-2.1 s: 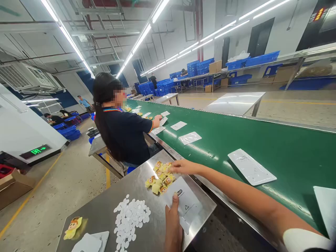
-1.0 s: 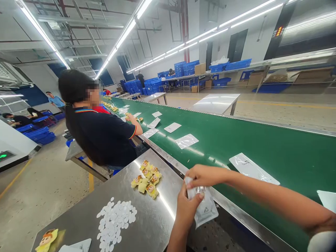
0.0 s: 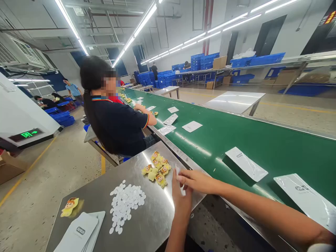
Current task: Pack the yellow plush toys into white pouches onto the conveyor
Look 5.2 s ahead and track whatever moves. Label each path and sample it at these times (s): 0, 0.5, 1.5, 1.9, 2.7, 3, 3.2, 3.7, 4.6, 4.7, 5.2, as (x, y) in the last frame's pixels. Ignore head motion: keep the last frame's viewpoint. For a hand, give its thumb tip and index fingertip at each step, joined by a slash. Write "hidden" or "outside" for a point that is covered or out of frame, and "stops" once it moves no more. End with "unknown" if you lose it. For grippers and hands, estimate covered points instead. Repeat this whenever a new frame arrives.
white pouch: (180, 178) (202, 173) (237, 164) (285, 191) stops
white pouch: (192, 126) (192, 126) (192, 126) (211, 134) (165, 198) (164, 206) (183, 217) (227, 229) (332, 207) stops
white pouch: (166, 130) (166, 130) (166, 130) (166, 130) (166, 130) (166, 130) (166, 130) (166, 130) (208, 161) (212, 166) (199, 223)
yellow plush toy: hidden hidden hidden (163, 159) (158, 159) (169, 158) (177, 180) hidden hidden hidden hidden
right hand: (178, 176)/(179, 179) (165, 173)/(162, 170) (217, 152)/(224, 153) (201, 140)/(205, 140) (158, 160)/(163, 159) (166, 164)/(165, 158) (183, 186)/(169, 170) (206, 217)/(205, 209) (204, 174)/(200, 160) (207, 173)/(202, 169) (184, 201)/(183, 196)

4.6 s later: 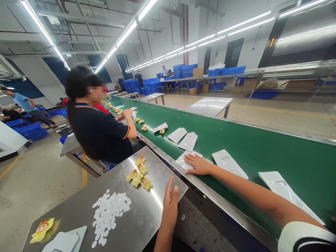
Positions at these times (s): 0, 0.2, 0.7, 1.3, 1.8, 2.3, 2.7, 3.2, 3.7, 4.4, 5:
white pouch: (187, 160) (190, 163) (172, 213) (153, 220) (164, 210) (218, 175) (235, 168) (235, 168) (235, 168) (235, 168) hidden
yellow plush toy: (146, 183) (146, 183) (146, 183) (152, 180) hidden hidden hidden hidden hidden hidden hidden
yellow plush toy: (137, 181) (137, 181) (137, 181) (137, 181) (137, 181) (135, 192) (149, 178) stops
yellow plush toy: (162, 131) (162, 131) (162, 131) (162, 131) (162, 131) (162, 131) (162, 131) (162, 163) (156, 172) stops
yellow plush toy: (144, 128) (144, 128) (144, 128) (144, 128) (144, 128) (144, 128) (144, 128) (144, 128) (160, 143) (138, 172) (148, 165)
left hand: (175, 186)/(173, 176) (176, 188)/(172, 178) (168, 199)/(169, 193) (157, 209)/(158, 206) (182, 205)/(180, 197) (138, 192)/(132, 184) (151, 183)/(148, 173) (152, 190)/(145, 179) (115, 212)/(104, 203) outside outside
right hand: (186, 172)/(183, 159) (188, 171)/(184, 168) (165, 198)/(166, 194) (145, 181)/(148, 176) (169, 211)/(171, 207) (219, 159)/(224, 159) (193, 142)/(195, 140) (165, 168)/(166, 162) (162, 146)/(163, 141) (139, 172)/(137, 168) outside

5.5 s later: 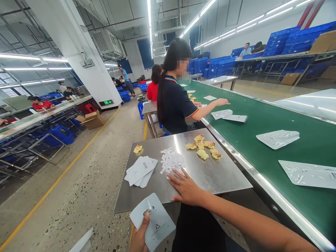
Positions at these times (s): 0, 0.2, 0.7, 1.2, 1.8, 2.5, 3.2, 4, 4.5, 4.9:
white pouch: (153, 220) (152, 208) (157, 202) (164, 203) (167, 203) (180, 194) (180, 195) (175, 189) (178, 185) (185, 185)
left hand: (149, 212)/(148, 208) (148, 203)/(147, 198) (153, 195)/(152, 192) (159, 196)/(157, 192) (163, 196)/(162, 192) (176, 185)/(172, 181) (177, 187)/(173, 183) (172, 181)/(169, 176) (175, 179)/(173, 174) (183, 182)/(182, 179)
right hand: (171, 200)/(167, 180) (185, 207)/(177, 190) (171, 173)/(171, 172) (184, 167)/(184, 161) (179, 161)/(180, 162) (180, 160)/(182, 161) (182, 158)/(180, 158) (176, 157)/(177, 158) (176, 153)/(177, 155) (179, 156)/(177, 156)

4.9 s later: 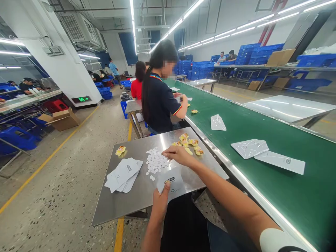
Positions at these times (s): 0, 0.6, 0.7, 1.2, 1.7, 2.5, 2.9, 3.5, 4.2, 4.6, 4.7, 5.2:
white pouch: (171, 184) (201, 189) (201, 188) (206, 184) (216, 189) (223, 200) (258, 165) (271, 170) (317, 182) (317, 182) (317, 182) hidden
yellow plush toy: (198, 150) (198, 150) (198, 150) (204, 152) (219, 178) hidden hidden hidden hidden hidden hidden hidden
yellow plush toy: hidden hidden hidden hidden (220, 121) (220, 121) (220, 121) (220, 121) (210, 139) (206, 146) (203, 148) (197, 149)
yellow plush toy: hidden hidden hidden hidden (214, 110) (214, 110) (214, 110) (214, 110) (214, 110) (214, 110) (214, 110) (207, 126)
pile of small white discs: (157, 161) (157, 161) (157, 161) (157, 161) (157, 161) (157, 161) (156, 161) (148, 150) stops
left hand: (169, 181)/(168, 179) (199, 193)/(195, 189) (200, 192)/(196, 188) (202, 187)/(198, 184) (212, 194)/(207, 189) (221, 206)/(217, 200) (172, 171)/(175, 162) (157, 151)/(155, 145) (162, 155)/(161, 149) (164, 159)/(165, 153) (163, 158)/(164, 152) (133, 177)/(128, 169)
right hand: (165, 155)/(163, 156) (194, 181)/(193, 181) (195, 168)/(195, 167) (201, 156)/(201, 150) (219, 187)/(218, 172) (219, 208)/(216, 205) (260, 160)/(260, 160) (282, 153)/(292, 160) (219, 134)/(224, 132) (202, 151)/(201, 148) (199, 149)/(198, 147) (204, 129)/(203, 129)

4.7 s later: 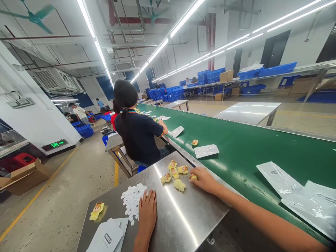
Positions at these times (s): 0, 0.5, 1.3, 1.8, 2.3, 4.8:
white pouch: hidden outside outside outside outside (229, 240)
yellow plush toy: (195, 143) (192, 149) (187, 162) (187, 162) (187, 162) hidden
left hand: (154, 201)/(155, 191) (117, 251)/(110, 238) outside/(115, 244) outside outside outside/(113, 242)
right hand: (191, 176)/(189, 173) (191, 150)/(189, 149) (155, 215)/(149, 205) outside outside/(186, 249) (222, 160)/(222, 156)

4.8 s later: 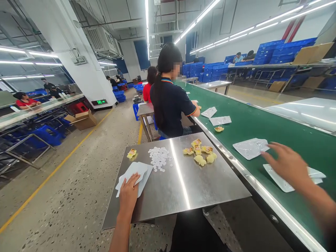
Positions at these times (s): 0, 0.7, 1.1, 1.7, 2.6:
white pouch: (133, 176) (155, 227) (153, 220) (151, 213) (165, 203)
left hand: (138, 181)/(141, 175) (159, 231)/(160, 210) unknown
right hand: (261, 152)/(261, 149) (161, 213)/(161, 214) (167, 191)/(165, 175) (169, 162)/(168, 160) (173, 158)/(173, 158)

